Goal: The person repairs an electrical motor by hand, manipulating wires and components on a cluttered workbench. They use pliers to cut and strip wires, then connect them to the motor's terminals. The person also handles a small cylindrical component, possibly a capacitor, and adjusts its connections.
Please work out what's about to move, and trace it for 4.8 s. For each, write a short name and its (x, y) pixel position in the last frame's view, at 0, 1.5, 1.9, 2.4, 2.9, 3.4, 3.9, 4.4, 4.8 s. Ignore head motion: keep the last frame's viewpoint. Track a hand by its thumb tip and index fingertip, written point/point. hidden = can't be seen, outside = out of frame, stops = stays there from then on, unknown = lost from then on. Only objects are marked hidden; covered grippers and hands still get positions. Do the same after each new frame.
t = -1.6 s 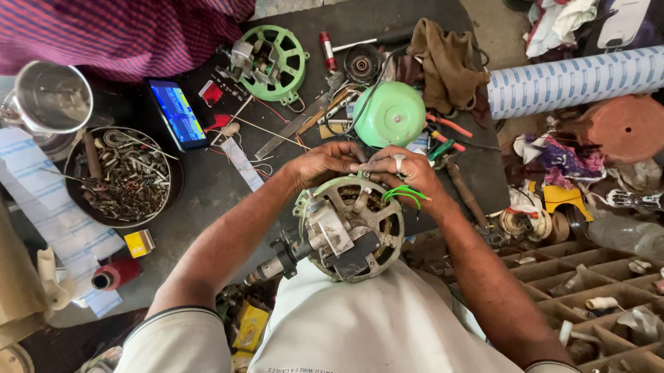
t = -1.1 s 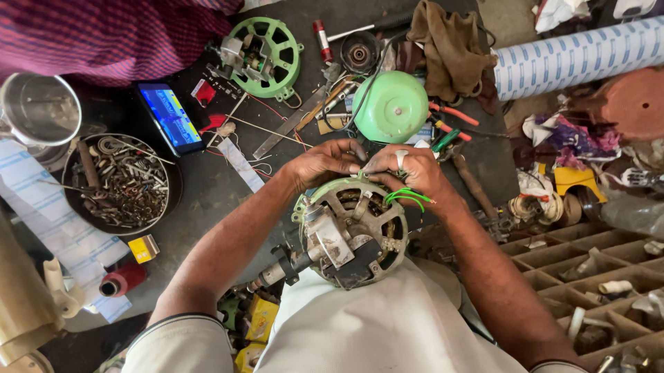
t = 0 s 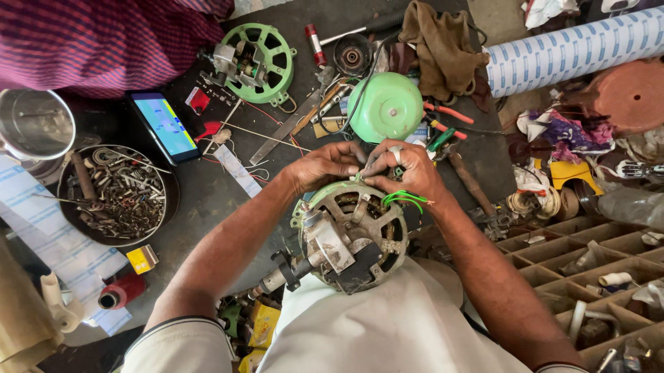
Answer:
electric fan motor with green wires: (351, 236) (366, 224) (368, 224) (370, 224) (373, 224) (374, 223) (364, 229) (369, 221) (371, 220)
left hand: (354, 171)/(362, 159) (359, 166)/(366, 155) (366, 169)/(373, 160) (367, 171)/(375, 162) (365, 171)/(375, 161) (365, 171)/(376, 162) (360, 173)/(367, 164) (360, 164)/(370, 160) (363, 158)/(375, 155)
right hand: (368, 185)/(367, 173) (344, 174)/(336, 164) (349, 177)/(337, 167) (350, 176)/(344, 175) (354, 177)/(343, 171) (355, 176)/(344, 170) (355, 179)/(339, 173) (353, 169)/(343, 163) (354, 167)/(348, 160)

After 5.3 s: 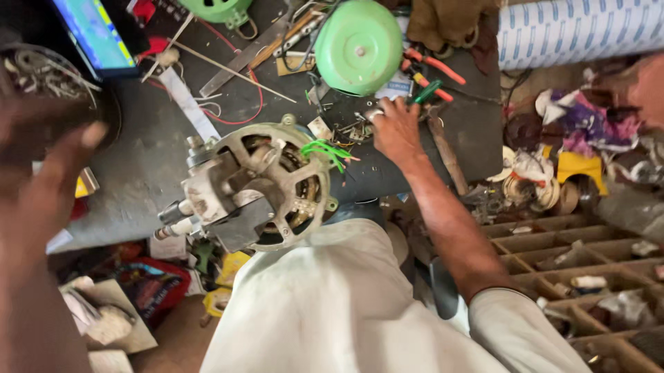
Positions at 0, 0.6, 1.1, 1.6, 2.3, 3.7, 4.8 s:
small metal bolt: hidden hidden (370, 179) (375, 171) (373, 165) (341, 188) (331, 194)
left hand: (102, 132)/(84, 112) (191, 276)/(179, 269) (376, 185)/(373, 178) (369, 161)/(367, 158) (367, 165)/(370, 159) (332, 185)/(345, 197) (308, 197)/(312, 185)
right hand: (376, 127)/(369, 117) (358, 126)/(355, 114) (381, 176)/(380, 173) (378, 174)/(380, 167) (377, 169)/(376, 163) (347, 189)/(343, 181) (333, 195)/(332, 185)

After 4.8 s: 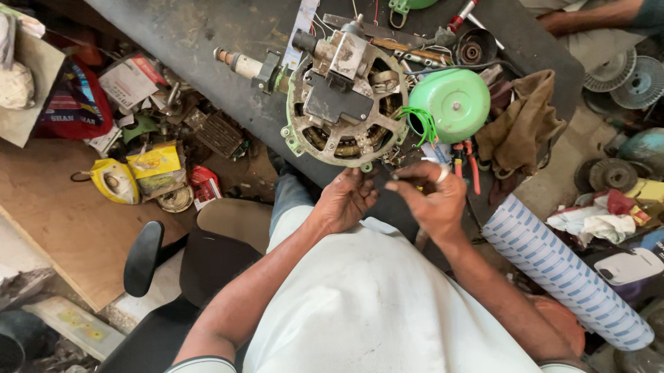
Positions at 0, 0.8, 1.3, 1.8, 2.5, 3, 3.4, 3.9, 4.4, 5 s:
small metal bolt: (393, 178) (360, 165) (359, 161) (366, 164) (372, 164) (371, 165) (371, 172) (367, 173) (360, 171) (368, 168)
left hand: (355, 168)/(363, 165) (356, 160)/(363, 162) (356, 159)/(360, 163) (360, 158)/(364, 158) (360, 164)/(365, 155) (361, 167)/(366, 159) (360, 173)/(372, 177) (361, 169)/(380, 174) (350, 171)/(379, 167) (364, 175)/(375, 174)
right hand: (393, 181)/(402, 173) (371, 168)/(372, 160) (367, 164)/(369, 158) (372, 164)/(382, 160) (364, 185)/(396, 161) (380, 208)/(424, 162) (375, 179)/(388, 170) (367, 168)/(379, 167) (363, 172)/(372, 168) (378, 181)/(386, 173)

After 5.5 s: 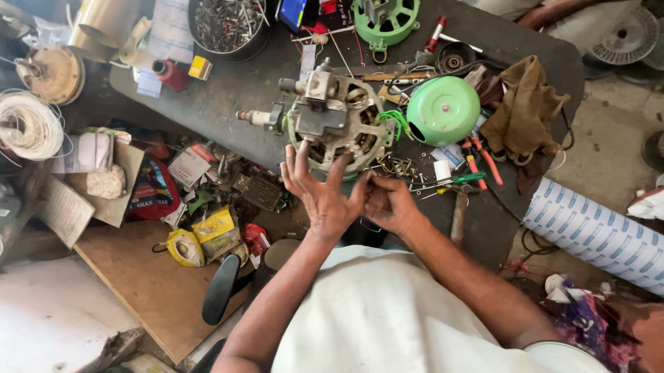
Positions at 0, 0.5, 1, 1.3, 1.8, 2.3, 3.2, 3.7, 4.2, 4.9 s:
electric fan motor with green wires: (334, 124) (340, 123) (335, 122) (337, 123) (338, 120) (340, 121) (342, 123) (342, 117) (321, 111) (323, 117)
wooden-handled hammer: (459, 218) (459, 218) (459, 218) (459, 218) (459, 218) (459, 218) (459, 218) (459, 218) (457, 183) (319, 85)
left hand: (364, 171)/(347, 151) (364, 177)/(352, 158) (363, 177)/(348, 163) (365, 176)/(349, 162) (367, 176)/(351, 161) (368, 174)/(353, 158) (357, 173)/(350, 163) (267, 91)/(260, 84) (261, 60)/(285, 56) (257, 54)/(281, 54)
right hand: (375, 172)/(368, 176) (376, 172)/(368, 175) (378, 172)/(367, 176) (379, 171)/(367, 179) (378, 169)/(367, 178) (380, 171)/(369, 177) (377, 170)/(367, 180) (447, 222)/(477, 216) (451, 207)/(477, 196) (312, 110)/(309, 68)

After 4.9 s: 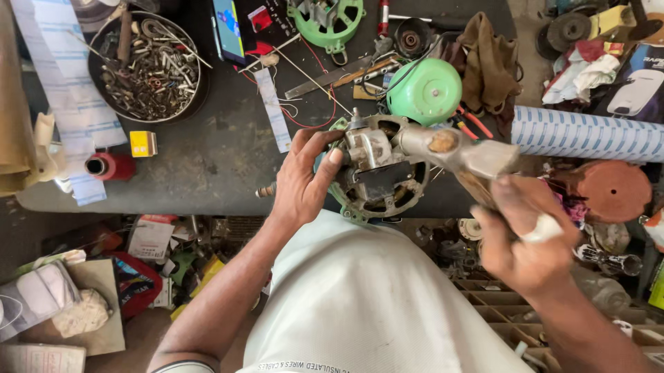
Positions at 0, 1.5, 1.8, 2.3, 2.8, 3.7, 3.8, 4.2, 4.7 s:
electric fan motor with green wires: (379, 169) (368, 160) (376, 158) (376, 158) (376, 159) (377, 170) (377, 170) (375, 153) (381, 171)
wooden-handled hammer: (467, 174) (362, 221) (498, 202) (618, 163) stops
green-handled screwdriver: (464, 147) (464, 147) (465, 148) (466, 151) (468, 154) (412, 84) (405, 100) (411, 73) (451, 94)
left hand: (336, 153)/(337, 133) (323, 148)/(325, 133) (330, 194)/(320, 180) (421, 208)/(430, 208) (417, 199)/(426, 197) (416, 205)/(365, 212) (405, 203)/(357, 210) (408, 205)/(352, 210) (384, 215)/(345, 204)
right hand: (468, 199)/(475, 170) (394, 241)/(372, 215) (491, 212)/(504, 197) (478, 166)/(476, 153) (478, 164)/(467, 153) (395, 111)/(375, 115) (392, 108)/(373, 113) (396, 94)/(383, 92) (423, 109)/(404, 116)

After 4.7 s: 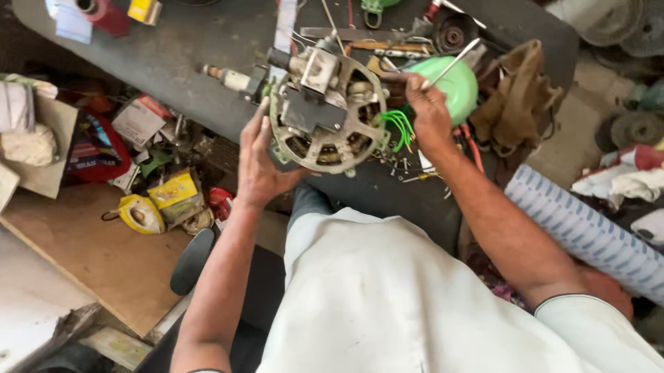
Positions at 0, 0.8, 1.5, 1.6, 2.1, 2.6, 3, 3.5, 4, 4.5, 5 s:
electric fan motor with green wires: (327, 114) (345, 116) (389, 118) (385, 117) (379, 106) (385, 116) (385, 112) (392, 116) (401, 109) (395, 44) (395, 44)
green-handled screwdriver: (441, 75) (500, 133) stops
white cylindrical capacitor: (426, 161) (434, 155) (429, 146) (445, 124) (439, 96) (443, 96) (453, 95) (439, 97) (427, 82) (408, 47) (408, 47)
left hand: (315, 166)/(266, 117) (304, 187)/(281, 164) (417, 58)/(437, 59) (415, 62)/(430, 69) (424, 39)/(436, 57) (427, 44)/(431, 57) (431, 50)/(430, 56) (416, 55)/(431, 66) (412, 58)/(429, 68) (373, 13)/outside (374, 165)/(409, 143)
right hand: (415, 88)/(398, 90) (429, 169)/(442, 156) (421, 166)/(455, 131) (434, 141)/(464, 111) (428, 112)/(463, 103) (417, 115)/(450, 101) (427, 117)/(454, 83) (409, 134)/(448, 101) (411, 122)/(434, 97) (419, 166)/(437, 152) (423, 179)/(426, 171)

